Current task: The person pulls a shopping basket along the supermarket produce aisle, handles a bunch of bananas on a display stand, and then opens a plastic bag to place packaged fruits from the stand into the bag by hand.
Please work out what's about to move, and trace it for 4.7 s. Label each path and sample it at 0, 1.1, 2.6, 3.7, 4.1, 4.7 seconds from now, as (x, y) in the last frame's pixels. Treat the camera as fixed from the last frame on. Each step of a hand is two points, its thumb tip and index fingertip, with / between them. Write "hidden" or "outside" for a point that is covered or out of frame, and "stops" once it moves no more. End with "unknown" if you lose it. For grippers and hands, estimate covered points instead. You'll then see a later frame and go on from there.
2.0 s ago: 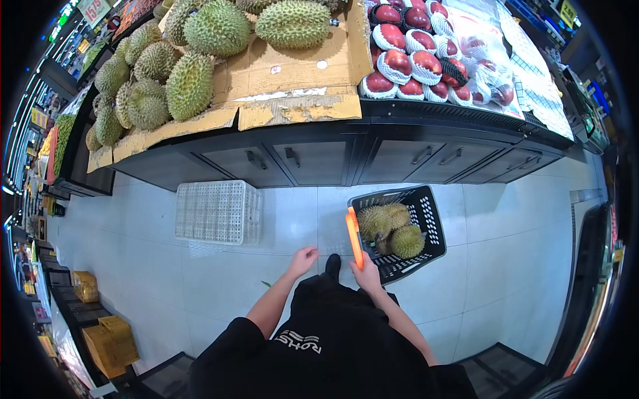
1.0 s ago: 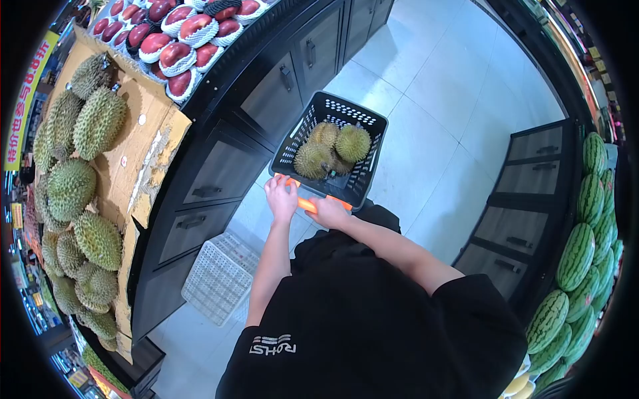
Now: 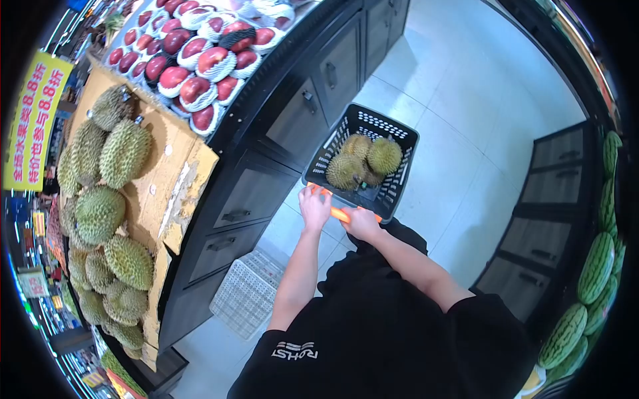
black shopping basket with orange handle, holding durians: (362, 163) (383, 120) (389, 70) (397, 44) (408, 35) (413, 25)
left hand: (327, 194)/(322, 189) (345, 157)/(339, 151) (378, 98)/(364, 105) (389, 65)/(381, 71) (394, 51)/(387, 55) (401, 38)/(394, 40)
right hand: (343, 221)/(344, 215) (360, 177)/(362, 173) (381, 97)/(384, 109) (397, 64)/(402, 73) (403, 51)/(407, 60) (407, 38)/(410, 46)

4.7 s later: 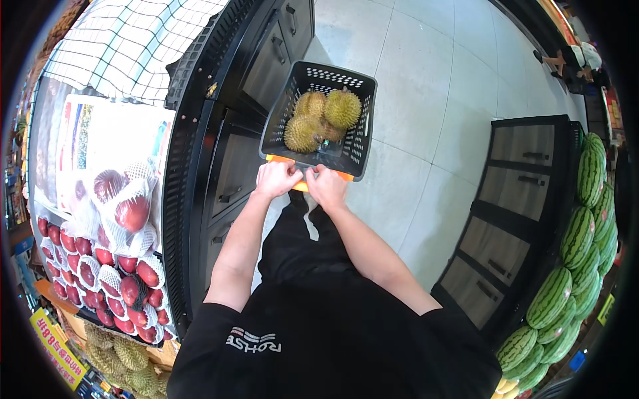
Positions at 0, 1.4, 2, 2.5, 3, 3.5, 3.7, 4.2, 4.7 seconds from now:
black shopping basket with orange handle, holding durians: (321, 120) (322, 64) (323, 60) (321, 62) stops
left hand: (299, 174)/(290, 175) (312, 119)/(301, 124) (309, 113)/(301, 119) stops
right hand: (309, 170)/(317, 172) (322, 110)/(329, 120) (323, 105)/(330, 114) (322, 105)/(329, 114) (322, 107)/(329, 116) (322, 107)/(328, 115) (322, 107)/(329, 116) (321, 108)/(327, 116) (317, 131)/(323, 129)

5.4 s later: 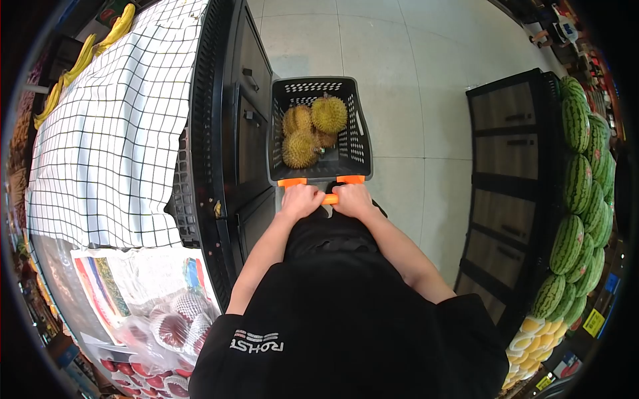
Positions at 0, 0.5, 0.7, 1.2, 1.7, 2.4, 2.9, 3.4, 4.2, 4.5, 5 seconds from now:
black shopping basket with orange handle, holding durians: (318, 131) (323, 102) (323, 93) (325, 82) (324, 68) (311, 22) (307, 8) outside outside outside outside
left hand: (320, 193)/(314, 196) (318, 158)/(309, 164) (314, 144)/(306, 150) (312, 131)/(306, 137) (313, 113)/(306, 121) (309, 51)/(303, 60) (307, 32)/(304, 41) (311, 12)/(308, 21) outside outside outside
right hand: (335, 201)/(339, 198) (333, 172)/(334, 168) (332, 162)/(333, 159) (330, 149)/(333, 147) (329, 130)/(332, 128) (315, 65)/(328, 67) (322, 35)/(328, 39) (325, 11)/(330, 15) outside outside outside

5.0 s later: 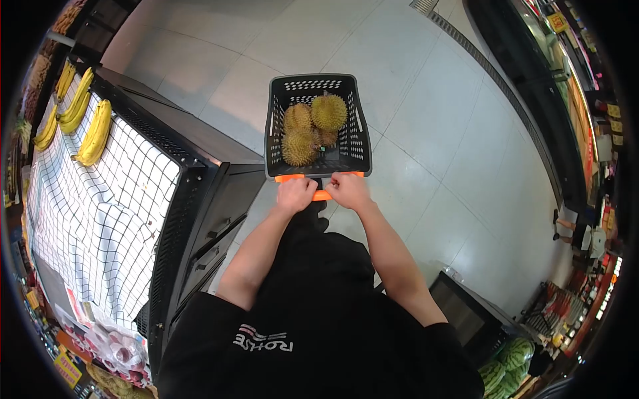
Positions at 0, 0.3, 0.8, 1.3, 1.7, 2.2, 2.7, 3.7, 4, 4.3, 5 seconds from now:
black shopping basket with orange handle, holding durians: (316, 127) (312, 107) (307, 85) (314, 52) (303, 40) (265, 26) (231, 21) (204, 13) (198, 12) (189, 12) (161, 20)
left hand: (313, 182)/(308, 188) (319, 165)/(316, 171) (322, 141)/(319, 150) (328, 108)/(325, 119) (327, 89)/(325, 100) (299, 53)/(299, 65) (266, 32)/(270, 43) (232, 19)/(234, 27) (223, 17)/(224, 26) (212, 14)/(214, 23) (181, 14)/(183, 21)
right hand: (330, 185)/(335, 185) (331, 152)/(341, 160) (335, 128)/(345, 134) (342, 92)/(348, 96) (338, 71)/(344, 73) (307, 37)/(312, 39) (272, 21)/(279, 23) (237, 7)/(243, 8) (228, 9)/(234, 9) (216, 7)/(222, 7) (186, 8)/(192, 7)

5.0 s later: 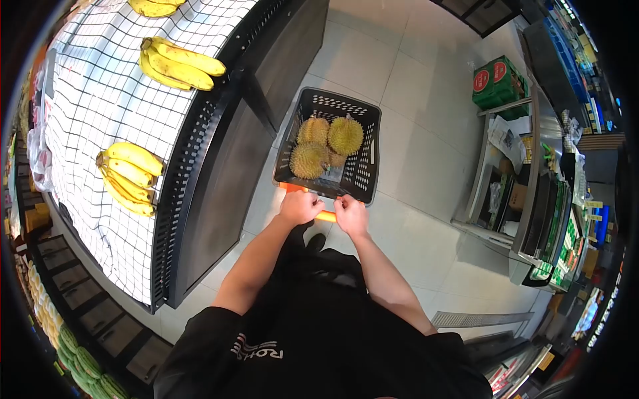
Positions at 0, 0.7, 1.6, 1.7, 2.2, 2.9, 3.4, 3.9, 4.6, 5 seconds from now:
black shopping basket with orange handle, holding durians: (329, 145) (334, 115) (351, 81) (352, 77) (355, 69) (352, 60) (351, 52) (355, 43) (363, 39) (362, 41)
left hand: (321, 203)/(312, 206) (328, 162)/(320, 166) (342, 103)/(332, 109) (344, 91)/(336, 95) (350, 87)/(345, 88) (353, 77)/(342, 84) (353, 71)/(347, 80) (357, 57)/(349, 65) (360, 43)/(357, 45) (360, 46)/(355, 48)
right hand: (338, 200)/(341, 203) (344, 161)/(348, 165) (358, 105)/(360, 114) (358, 99)/(361, 108) (361, 84)/(364, 92) (358, 75)/(359, 82) (357, 67)/(360, 76) (362, 52)/(364, 62) (364, 42)/(366, 52) (360, 46)/(362, 55)

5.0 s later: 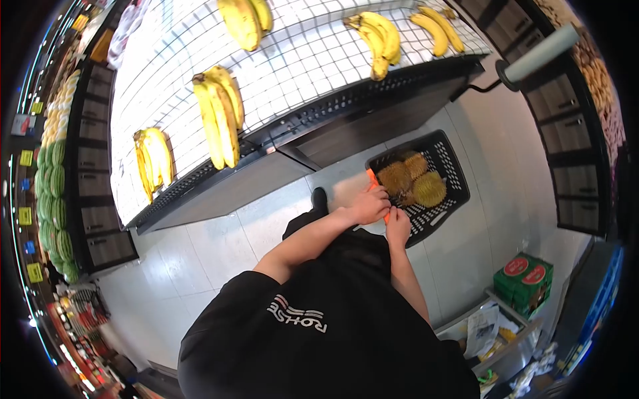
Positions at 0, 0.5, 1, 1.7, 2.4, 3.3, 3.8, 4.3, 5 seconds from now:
black shopping basket with orange handle, holding durians: (419, 187) (403, 161) stops
large bunch of long yellow bananas: (219, 114) (219, 114) (219, 114) (219, 119) (206, 122) (165, 115) (153, 96) (153, 88) (154, 89)
left hand: (387, 212)/(385, 207) (322, 201)/(330, 199) (197, 118)/(191, 115) (205, 117)/(201, 111) (188, 118)/(193, 110) (146, 115)/(148, 107) (138, 97)/(143, 91) (138, 87)/(141, 83) (139, 90)/(142, 85)
right hand: (393, 206)/(391, 213) (383, 188)/(383, 186) (232, 106)/(240, 92) (207, 106)/(226, 83) (200, 109)/(209, 82) (158, 95)/(172, 81) (146, 84)/(161, 63) (149, 79)/(163, 55) (150, 81)/(157, 59)

